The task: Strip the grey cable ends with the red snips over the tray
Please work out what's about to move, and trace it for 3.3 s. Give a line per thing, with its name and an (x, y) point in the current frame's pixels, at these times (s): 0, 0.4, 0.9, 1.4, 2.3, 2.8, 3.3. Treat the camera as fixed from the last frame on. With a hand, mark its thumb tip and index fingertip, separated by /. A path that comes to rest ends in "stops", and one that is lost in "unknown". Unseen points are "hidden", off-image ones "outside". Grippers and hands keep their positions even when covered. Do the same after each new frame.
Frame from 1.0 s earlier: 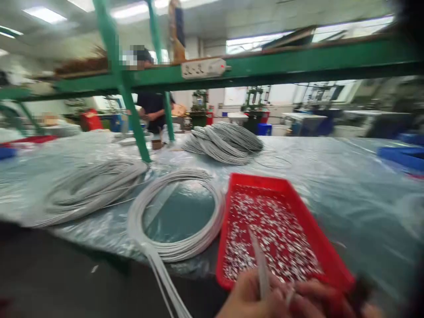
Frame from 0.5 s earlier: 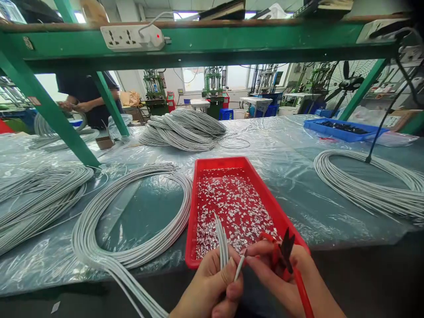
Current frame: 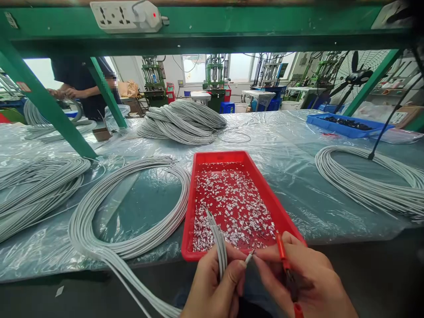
red-handled snips: (288, 274) (276, 266) (288, 246) (292, 250) (300, 257) (290, 270) hidden
left hand: (242, 256)/(245, 267) (242, 252)/(248, 256) (245, 268)/(243, 264) (235, 258)/(243, 261) (242, 251)/(247, 263) (245, 248)/(244, 261) (251, 248)/(250, 265)
right hand: (260, 258)/(256, 268) (259, 252)/(261, 268) (246, 241)/(255, 258) unknown

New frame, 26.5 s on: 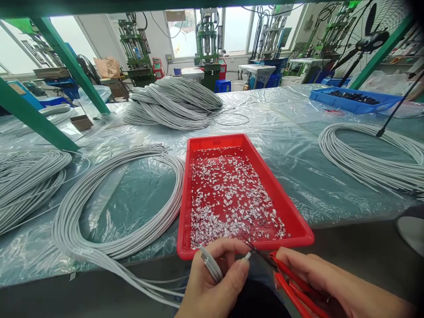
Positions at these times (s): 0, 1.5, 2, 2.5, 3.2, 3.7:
red-handled snips: (282, 274) hidden (296, 253) (294, 281) (293, 274) (293, 271)
bundle of grey cables: (213, 267) (217, 285) (225, 298) (246, 306) (222, 314) (244, 312)
left hand: (251, 257)/(249, 251) (261, 276)/(263, 281) (254, 279)/(264, 294) (252, 284)/(270, 306) (274, 300)/(268, 301) (271, 291)/(275, 294)

